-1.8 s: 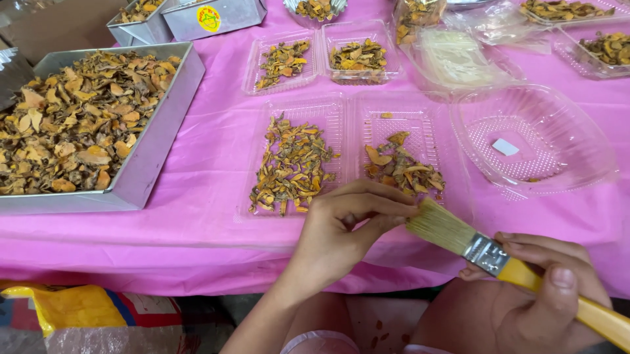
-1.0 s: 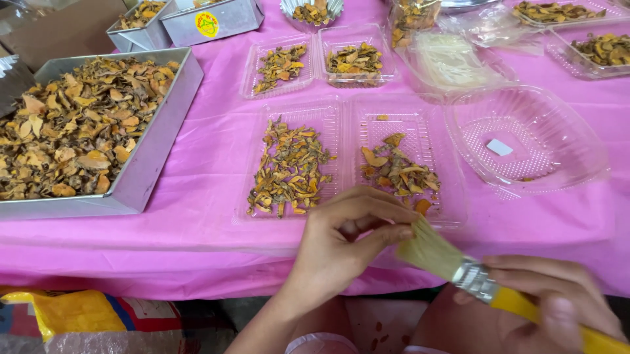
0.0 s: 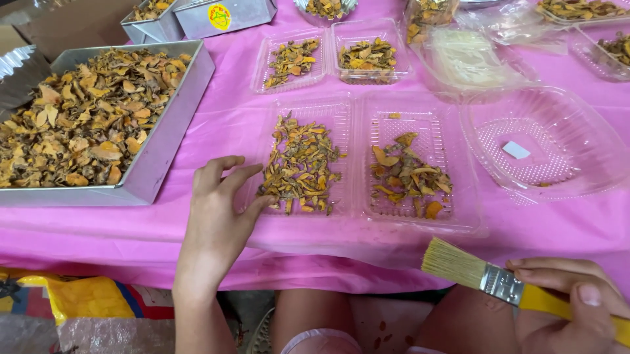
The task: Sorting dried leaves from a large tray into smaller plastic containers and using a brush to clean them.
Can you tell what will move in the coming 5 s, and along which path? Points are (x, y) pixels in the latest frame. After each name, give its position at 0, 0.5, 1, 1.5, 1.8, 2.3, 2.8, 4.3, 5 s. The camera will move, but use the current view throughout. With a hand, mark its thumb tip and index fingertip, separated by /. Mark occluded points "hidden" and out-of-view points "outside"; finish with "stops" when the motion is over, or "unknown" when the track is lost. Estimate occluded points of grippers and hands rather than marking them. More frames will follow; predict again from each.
yellow-handled paintbrush: (537, 298) (538, 302) (535, 303) (532, 302) (529, 304) (528, 309) (531, 312) (501, 296) (480, 301)
small dried orange-brown piece: hidden hidden hidden hidden hidden hidden (297, 157) (387, 222) (383, 216)
left hand: (267, 200)/(261, 166) (263, 195)/(273, 170) (266, 187)/(269, 174) (275, 174)/(286, 164) (299, 175)/(291, 167) (289, 170)/(288, 169) (291, 163)/(290, 171) (377, 235)/(376, 226) (380, 233)/(377, 219)
right hand: (587, 282)/(523, 270) (596, 288)/(524, 274) (589, 287)/(523, 278) (589, 290)/(521, 280) (586, 293)/(518, 284) (580, 291)/(516, 284) (582, 298)/(516, 286) (555, 301)/(495, 277) (547, 300)/(475, 293)

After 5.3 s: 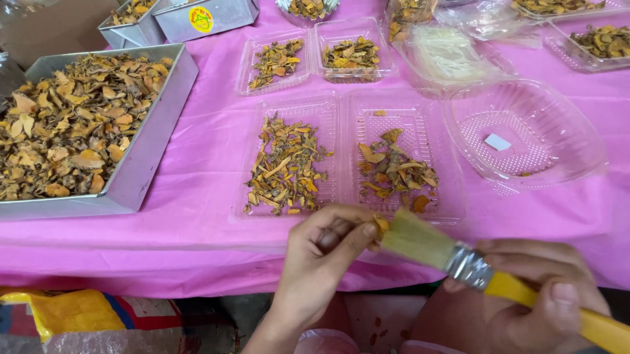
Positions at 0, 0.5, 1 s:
left hand: (373, 229)/(375, 222) (380, 234)/(395, 223) (365, 164)/(370, 145)
right hand: (574, 290)/(497, 283) (576, 302)/(500, 284) (554, 282)/(491, 273)

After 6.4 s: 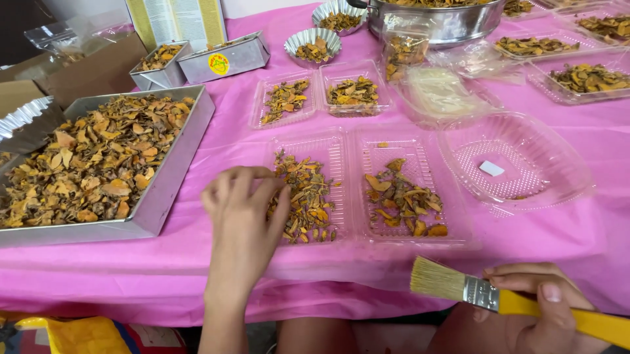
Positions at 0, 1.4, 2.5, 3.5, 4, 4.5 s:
yellow-handled paintbrush: (514, 303) (464, 281) (521, 278) hidden hidden (428, 343)
small dried orange-brown piece: hidden (373, 227) (403, 250) hidden hidden hidden
left hand: (287, 193)/(284, 187) (368, 239)/(370, 229) (394, 264)/(396, 245) (343, 184)/(347, 173) (273, 222)/(270, 203) (284, 203)/(284, 198)
right hand: (545, 288)/(501, 283) (499, 271)/(461, 256) (556, 276)/(504, 267) (483, 340)/(481, 345) unknown

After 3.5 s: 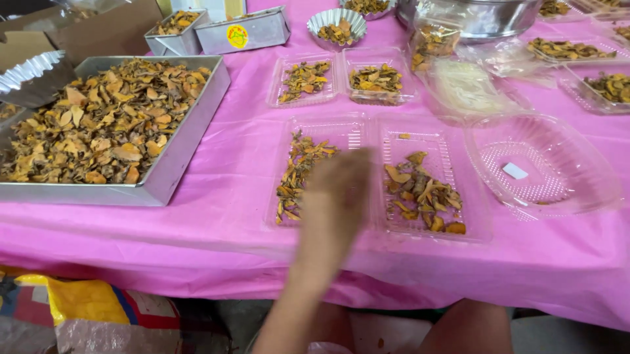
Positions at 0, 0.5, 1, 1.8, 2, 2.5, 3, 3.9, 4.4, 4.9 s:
yellow-handled paintbrush: hidden hidden (427, 341) (516, 228) (524, 227) (514, 229) (533, 234) (588, 250) (590, 277) (583, 296)
small dried orange-brown piece: hidden hidden hidden (397, 184) (399, 185) (403, 180) (412, 186) (419, 176) hidden hidden
left hand: (365, 172)/(370, 160) (284, 205)/(282, 185) (300, 185)/(301, 181) (391, 195)/(391, 184) (391, 193)/(393, 182) (395, 190)/(393, 175) (398, 198)/(400, 184) (406, 181)/(409, 175) (317, 172)/(320, 165) (285, 193)/(283, 187)

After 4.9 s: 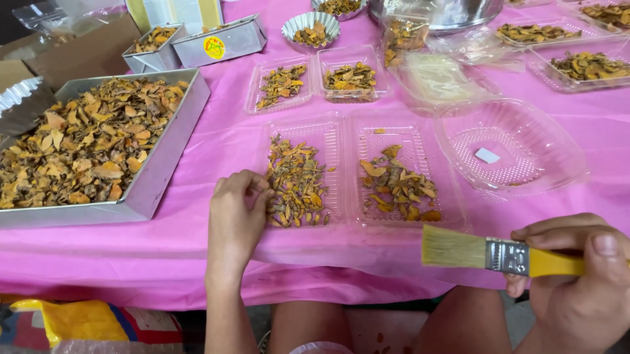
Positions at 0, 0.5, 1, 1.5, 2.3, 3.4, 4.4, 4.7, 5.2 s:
yellow-handled paintbrush: (546, 264) (475, 245) (464, 256) (464, 262) (484, 244) (499, 253) (539, 259) (524, 254) (492, 256)
small dried orange-brown piece: hidden (367, 205) (368, 199) (368, 203) (389, 211) (381, 228) hidden hidden hidden
left hand: (269, 194)/(267, 189) (362, 209)/(364, 201) (363, 201)/(360, 193) (361, 205)/(362, 197) (374, 218)/(391, 199) (375, 221)/(384, 211) (344, 163)/(353, 156) (265, 194)/(270, 182) (267, 201)/(274, 194)
right hand: (596, 235)/(535, 252) (519, 233)/(470, 229) (508, 236)/(462, 233) (504, 241)/(455, 242) (537, 224)/(484, 227) (554, 231)/(495, 233) (585, 225)/(531, 250) (564, 220)/(516, 241) (519, 224)/(486, 242)

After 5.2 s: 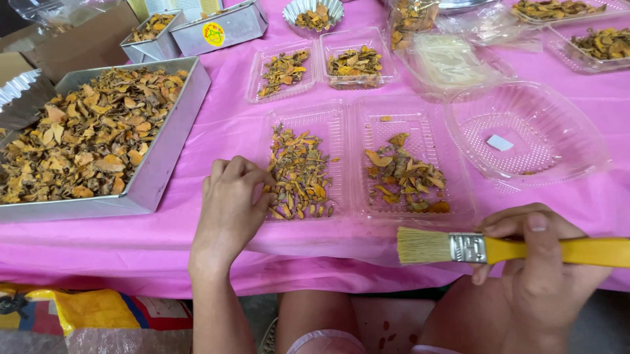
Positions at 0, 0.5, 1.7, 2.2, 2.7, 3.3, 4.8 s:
yellow-handled paintbrush: (503, 250) (488, 254) (506, 261) (500, 257) (494, 276) (496, 285) (498, 324)
small dried orange-brown piece: hidden hidden hidden (313, 196) (380, 234) (377, 246) (377, 254)
left hand: (269, 193)/(276, 186) (260, 194)/(272, 190) (273, 203)/(278, 199) (305, 206)/(308, 202) (374, 236)/(377, 223) (373, 251)/(374, 238) (371, 257)/(374, 245)
right hand: (534, 217)/(496, 236) (509, 222)/(477, 240) (531, 228)/(496, 248) (531, 231)/(492, 246) (540, 260)/(500, 266) (553, 269)/(498, 265) (515, 313)/(476, 302)

